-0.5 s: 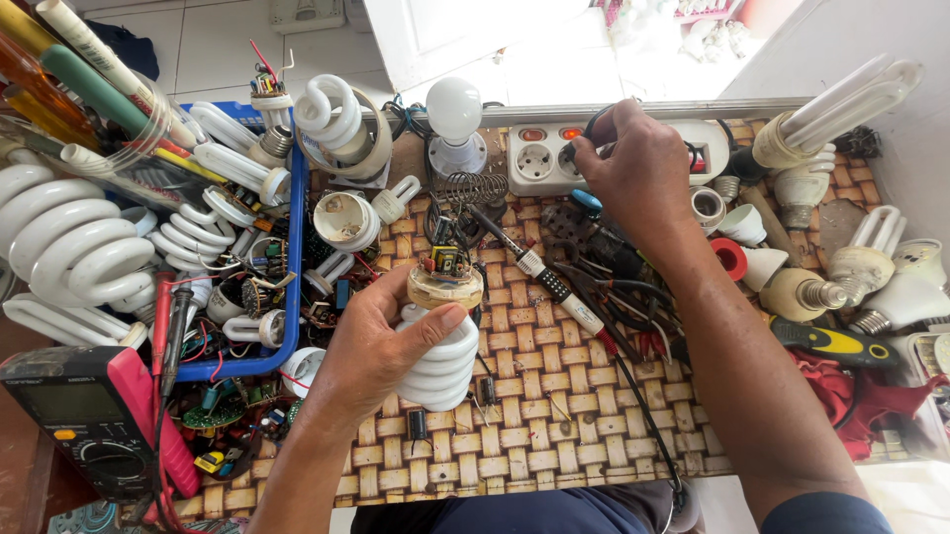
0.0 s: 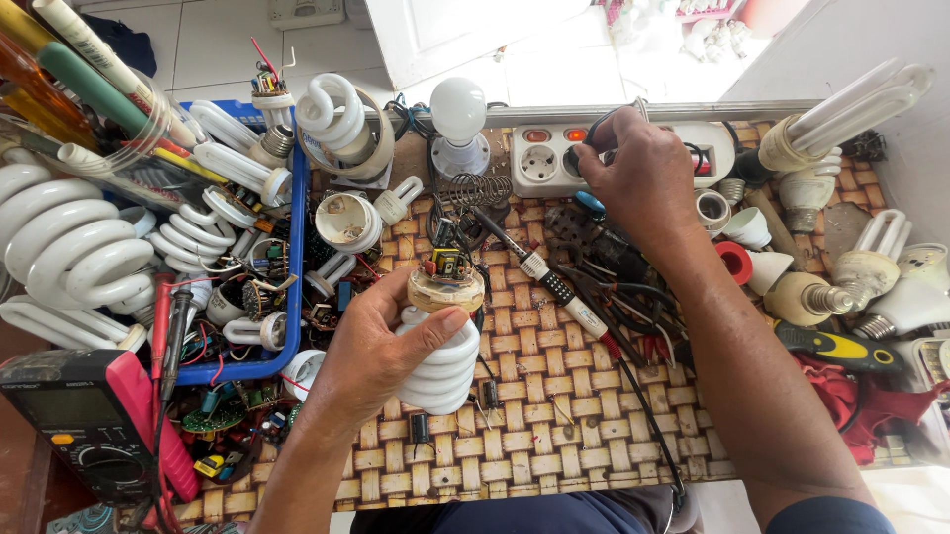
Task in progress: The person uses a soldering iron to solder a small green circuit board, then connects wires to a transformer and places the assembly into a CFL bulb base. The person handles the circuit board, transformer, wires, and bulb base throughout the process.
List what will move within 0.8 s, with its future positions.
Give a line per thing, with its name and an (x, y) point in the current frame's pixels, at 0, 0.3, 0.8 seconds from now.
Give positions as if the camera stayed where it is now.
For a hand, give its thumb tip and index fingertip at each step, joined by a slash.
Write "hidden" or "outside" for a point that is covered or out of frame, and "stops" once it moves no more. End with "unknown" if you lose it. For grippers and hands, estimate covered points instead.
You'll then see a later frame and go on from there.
white spiral CFL bulb with exposed circuit board: (441, 341) (431, 343) (392, 357)
left hand: (470, 315)/(462, 288) (462, 318)/(452, 289) (410, 331)/(411, 305)
right hand: (578, 153)/(599, 145) (577, 157)/(595, 151) (501, 278)/(474, 282)

